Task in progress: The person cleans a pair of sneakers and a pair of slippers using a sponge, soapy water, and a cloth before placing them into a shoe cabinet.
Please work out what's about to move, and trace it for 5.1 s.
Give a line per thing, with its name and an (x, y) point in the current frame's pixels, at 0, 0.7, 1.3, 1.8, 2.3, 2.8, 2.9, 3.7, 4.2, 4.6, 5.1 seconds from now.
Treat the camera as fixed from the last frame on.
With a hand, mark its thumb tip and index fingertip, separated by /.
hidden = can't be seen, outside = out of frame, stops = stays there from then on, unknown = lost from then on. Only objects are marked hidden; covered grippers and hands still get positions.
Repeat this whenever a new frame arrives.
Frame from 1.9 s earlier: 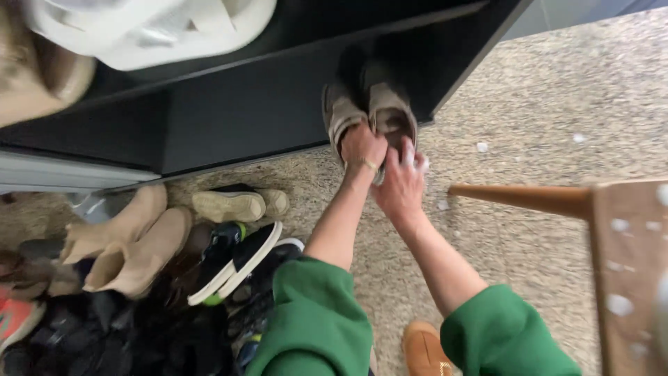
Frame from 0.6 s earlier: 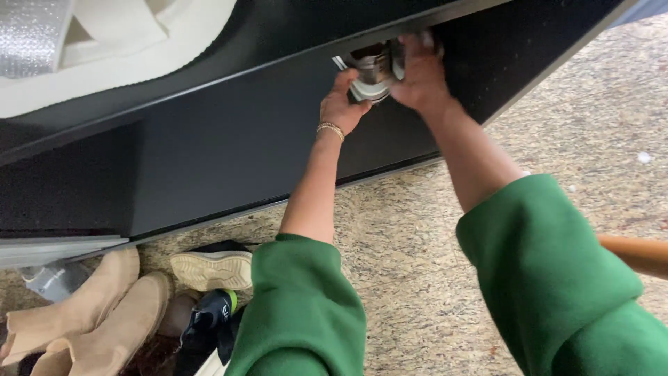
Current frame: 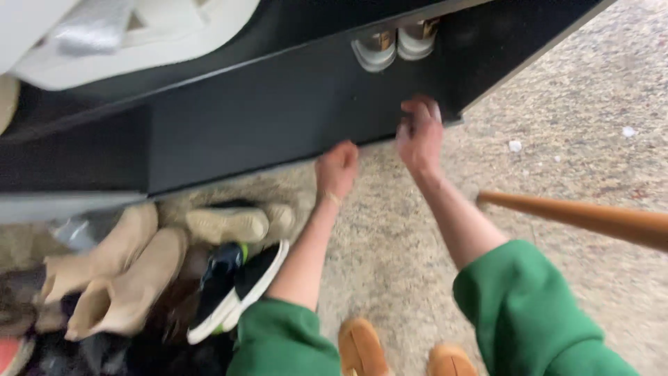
black quilted slipper with cream sole: (217, 311) (217, 311) (217, 311) (217, 311) (231, 294) outside outside hidden hidden hidden hidden
black quilted slipper with cream sole: (261, 277) (261, 277) (261, 277) (261, 277) (267, 257) outside outside hidden outside outside outside
left hand: (356, 152)/(355, 149) outside outside (251, 350)/(255, 347) (229, 303)/(237, 308) outside outside unknown
right hand: (405, 122)/(403, 107) outside outside (274, 288)/(287, 275) (268, 248)/(284, 247) outside/(238, 367) outside unknown

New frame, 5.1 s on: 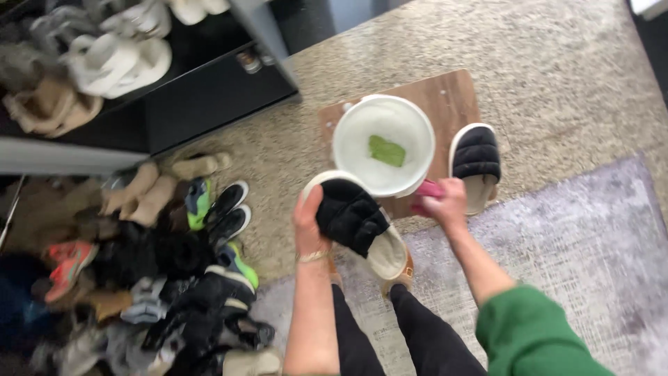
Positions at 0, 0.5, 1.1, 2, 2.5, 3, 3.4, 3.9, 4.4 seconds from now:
black quilted slipper with cream sole: (355, 222) (341, 312) outside outside hidden outside outside outside outside
pink cloth: (428, 192) (380, 236) outside outside outside outside hidden outside outside
left hand: (320, 185)/(324, 182) (359, 200)/(356, 217) (206, 332)/(236, 321) outside outside outside/(223, 359) outside/(240, 331) (183, 367)/(202, 357) outside
right hand: (421, 195)/(428, 180) (361, 238)/(368, 196) (265, 320)/(298, 328) outside outside outside outside outside outside

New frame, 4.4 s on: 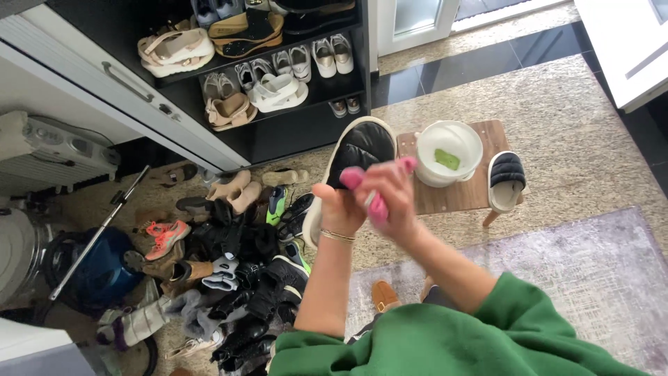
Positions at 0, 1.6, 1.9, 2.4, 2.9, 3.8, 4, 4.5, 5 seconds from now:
black quilted slipper with cream sole: (355, 167) (373, 133) (388, 134) (423, 156) (525, 106) (475, 130) (484, 129) stops
black quilted slipper with cream sole: (505, 181) (505, 181) (505, 181) (505, 181) (505, 181) (505, 181) (497, 181) (536, 156) (504, 145)
pink cloth: (374, 186) (420, 148) (416, 194) (496, 122) (604, 131) (524, 200) (510, 201) (532, 194) (517, 198)
left hand: (316, 188)/(357, 177) (327, 146)/(367, 121) (332, 144)/(380, 118) (458, 173)/(479, 171) (547, 124)/(524, 118) (479, 147)/(470, 138) (488, 161)/(478, 140) (517, 157)/(512, 164) (480, 128)/(516, 126)
right hand: (363, 185)/(361, 188) (416, 118)/(415, 135) (413, 172)/(410, 185) (478, 121)/(473, 120) (599, 103)/(601, 115) (515, 187)/(525, 185) (506, 190)/(510, 190) (539, 179)/(536, 187) (509, 180)/(519, 186)

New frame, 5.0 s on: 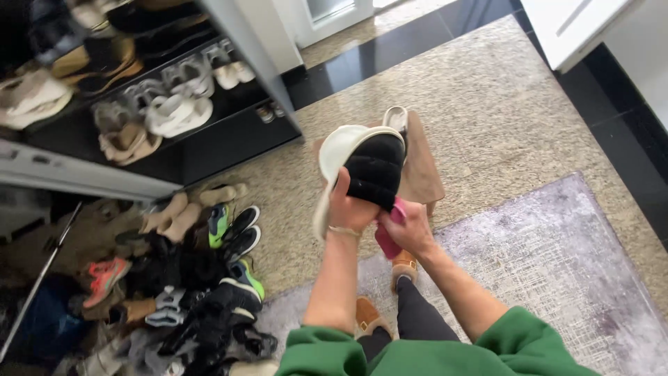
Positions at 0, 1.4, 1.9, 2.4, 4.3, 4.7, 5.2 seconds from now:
black quilted slipper with cream sole: (365, 175) (187, 286) (208, 261) (160, 339) (187, 275) (178, 280) (167, 287)
pink cloth: (390, 230) (186, 303) (187, 307) (179, 283) (194, 321) (206, 313) (222, 243)
left hand: (333, 163)/(369, 155) (139, 335)/(188, 273) (168, 301)/(216, 271) outside/(210, 280) (143, 354)/(182, 302) (112, 360)/(173, 271) (89, 366)/(150, 272)
right hand: (381, 210)/(392, 216) (154, 336)/(149, 320) (144, 350)/(150, 322) (143, 324)/(154, 302) outside/(135, 372) (187, 349)/(169, 326) (206, 257)/(213, 249)

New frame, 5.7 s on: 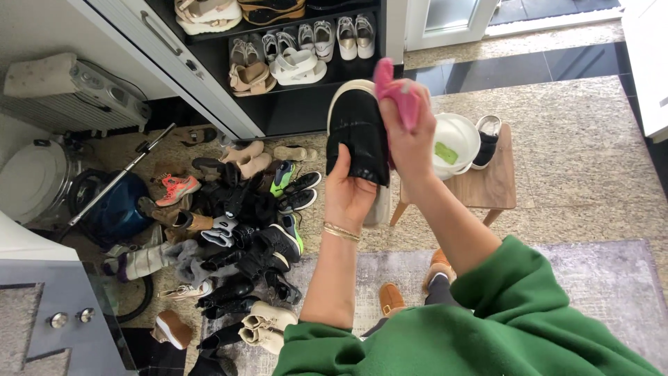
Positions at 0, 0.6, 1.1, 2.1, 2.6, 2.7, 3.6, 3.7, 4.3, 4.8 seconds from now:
black quilted slipper with cream sole: (486, 141) (486, 141) (486, 141) (486, 141) (503, 143) (528, 128) (351, 132) (337, 134) (320, 112) (302, 82)
black quilted slipper with cream sole: (358, 141) (341, 133) (408, 143) (428, 163) (411, 158) (397, 155) (328, 154) (312, 150) (309, 144) (288, 120)
pink cloth: (397, 99) (381, 211) (447, 156) (482, 193) stops
left hand: (343, 146)/(358, 138) (315, 147)/(324, 132) (387, 150)/(401, 141) (437, 159)/(434, 167) (425, 165)/(415, 165) (417, 163)/(403, 161) (335, 148)/(325, 144) (323, 145)/(313, 142) (292, 130)/(280, 135) (289, 117)/(284, 116)
right hand: (381, 101)/(385, 99) (373, 205)/(379, 203) (444, 144)/(448, 143) (493, 169)/(503, 159) (506, 157)/(508, 155) (531, 143)/(534, 144) (376, 135)/(369, 122) (362, 140)/(356, 134) (341, 113)/(336, 115) (329, 88)/(325, 75)

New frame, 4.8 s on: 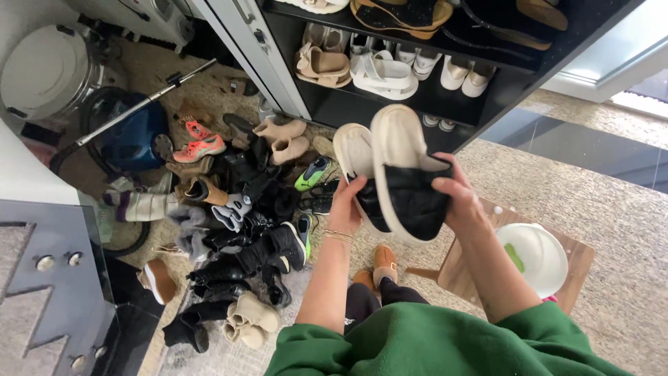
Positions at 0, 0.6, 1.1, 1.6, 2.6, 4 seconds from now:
black quilted slipper with cream sole: (407, 175) (381, 168) (343, 174) (366, 167) (371, 159) (412, 140)
black quilted slipper with cream sole: (360, 175) (363, 199) (337, 199) (370, 197) (371, 168) (414, 146)
left hand: (364, 176)/(357, 164) (371, 173)/(351, 160) (335, 177)/(333, 174) (365, 171)/(356, 178) (360, 165)/(360, 165) (403, 148)/(403, 147)
right hand: (434, 182)/(434, 155) (393, 178)/(398, 158) (349, 190)/(356, 182) (375, 194)/(387, 172) (421, 144)/(421, 130) (397, 192)/(400, 198)

